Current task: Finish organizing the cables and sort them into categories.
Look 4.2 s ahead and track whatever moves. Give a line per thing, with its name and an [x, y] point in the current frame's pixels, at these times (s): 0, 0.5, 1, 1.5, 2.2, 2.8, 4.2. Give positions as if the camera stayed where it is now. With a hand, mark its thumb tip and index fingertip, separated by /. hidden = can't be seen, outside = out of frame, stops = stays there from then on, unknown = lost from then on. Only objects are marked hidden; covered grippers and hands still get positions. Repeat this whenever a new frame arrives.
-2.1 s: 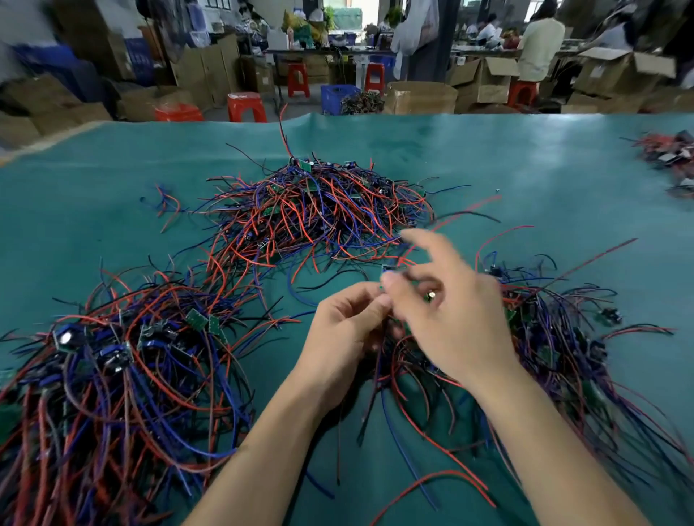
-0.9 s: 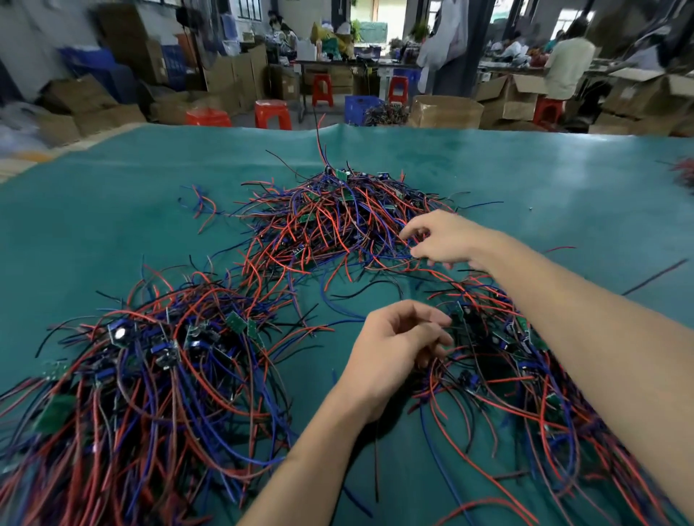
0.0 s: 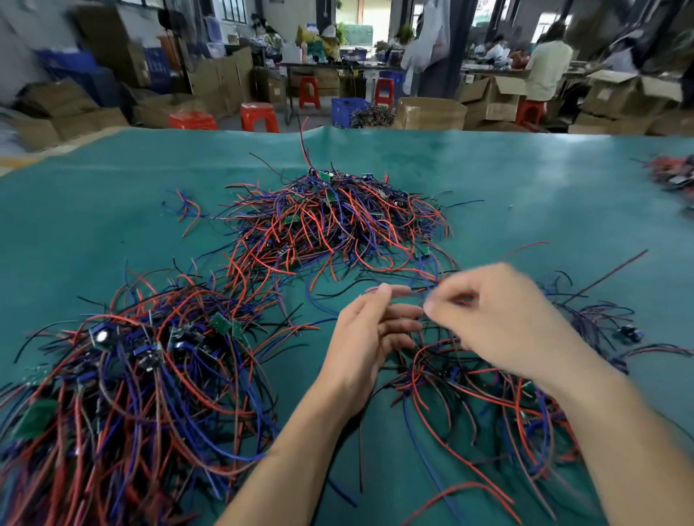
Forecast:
small circuit board with red and blue wires: [422, 249] [419, 244] [456, 198] [382, 286] [413, 325] hidden hidden
left hand: [387, 286]/[412, 291] [405, 313]/[406, 301] [403, 312]/[408, 302] [387, 296]/[401, 299] [421, 310]/[426, 333] [406, 313]/[417, 317] [404, 307]/[415, 306]
right hand: [424, 306]/[430, 324] [424, 251]/[410, 245] [448, 194]/[456, 177] [395, 303]/[385, 280] [526, 204]/[528, 192] [350, 263]/[339, 256] [421, 303]/[424, 327]

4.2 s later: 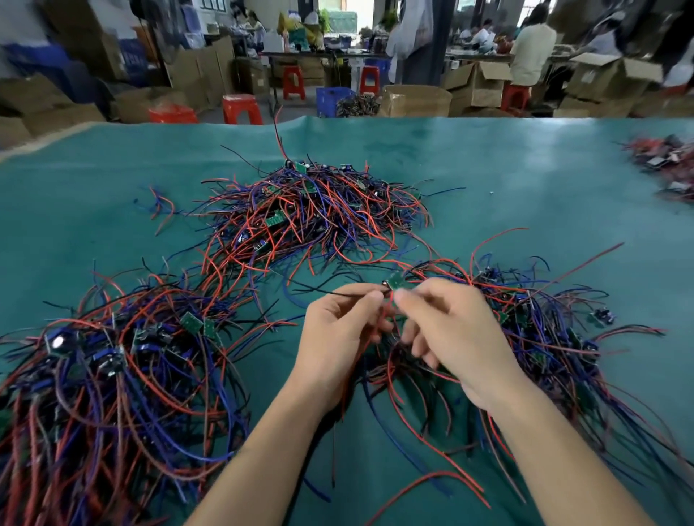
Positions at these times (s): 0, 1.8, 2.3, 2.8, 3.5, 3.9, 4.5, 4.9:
small circuit board with red and blue wires: [395, 282] [405, 281] [261, 309] [94, 341] stops
left hand: [379, 297]/[390, 296] [398, 296]/[401, 324] unknown
right hand: [395, 293]/[398, 317] [393, 283]/[396, 252] unknown

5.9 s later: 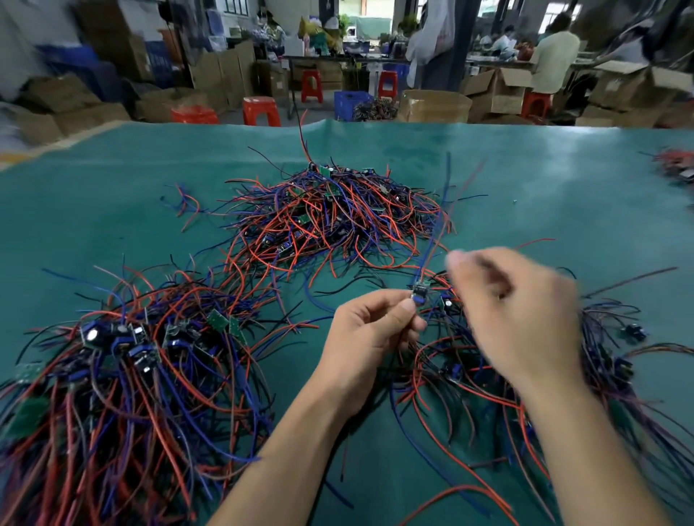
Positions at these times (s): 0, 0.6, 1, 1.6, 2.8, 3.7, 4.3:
small circuit board with red and blue wires: [420, 293] [429, 105] [122, 391] stops
small circuit board with red and blue wires: hidden hidden hidden [290, 245] [410, 291] [414, 296] [446, 314]
left hand: [416, 305]/[421, 306] [424, 319]/[438, 321] [393, 330]/[405, 316] [392, 326]/[398, 320] [413, 303]/[417, 308] [411, 311]/[418, 308] [439, 331]/[435, 352]
right hand: [460, 252]/[464, 276] [393, 90]/[386, 119] [224, 219]/[239, 235] [300, 240]/[295, 237] [421, 295]/[402, 272] [423, 276]/[417, 286] [568, 241]/[565, 244]

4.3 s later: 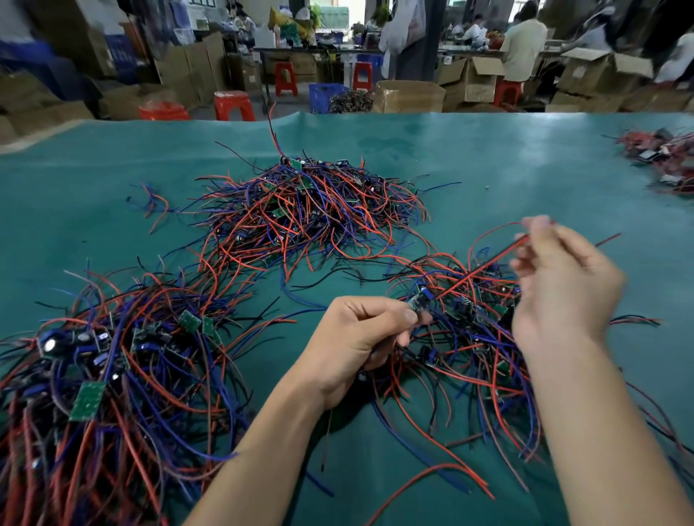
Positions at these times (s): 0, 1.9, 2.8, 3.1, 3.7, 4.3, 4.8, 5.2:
small circuit board with red and blue wires: hidden [283, 259] [376, 270] [378, 286] [403, 298] [392, 291] [496, 268] hidden
left hand: [413, 318]/[409, 338] [374, 317]/[384, 300] [349, 258]/[391, 281] [378, 290]/[394, 284] [401, 296]/[417, 310] [395, 296]/[408, 298] [385, 293]/[402, 299] [382, 301]/[400, 302]
right hand: [532, 223]/[528, 226] [275, 266]/[282, 252] [381, 275]/[384, 260] [390, 294]/[383, 279] [398, 272]/[398, 279] [408, 260]/[416, 255] [490, 229]/[480, 230] [321, 249]/[310, 250]

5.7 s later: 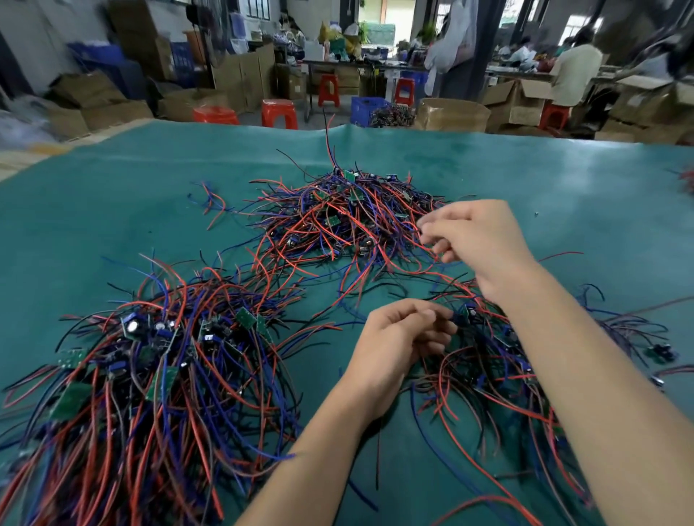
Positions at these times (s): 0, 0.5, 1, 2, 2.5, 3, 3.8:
small circuit board with red and blue wires: [423, 234] [416, 289] [445, 327] [459, 334] [469, 331] [479, 332] hidden
left hand: [430, 320]/[451, 317] [408, 286]/[426, 297] [467, 338]/[453, 323] [446, 337]/[478, 330] [454, 331]/[473, 337] [465, 329]/[478, 352] unknown
right hand: [425, 233]/[418, 229] [470, 368]/[453, 364] [451, 310]/[446, 307] [459, 306]/[475, 293] [471, 303]/[481, 290] [480, 302]/[488, 287] unknown

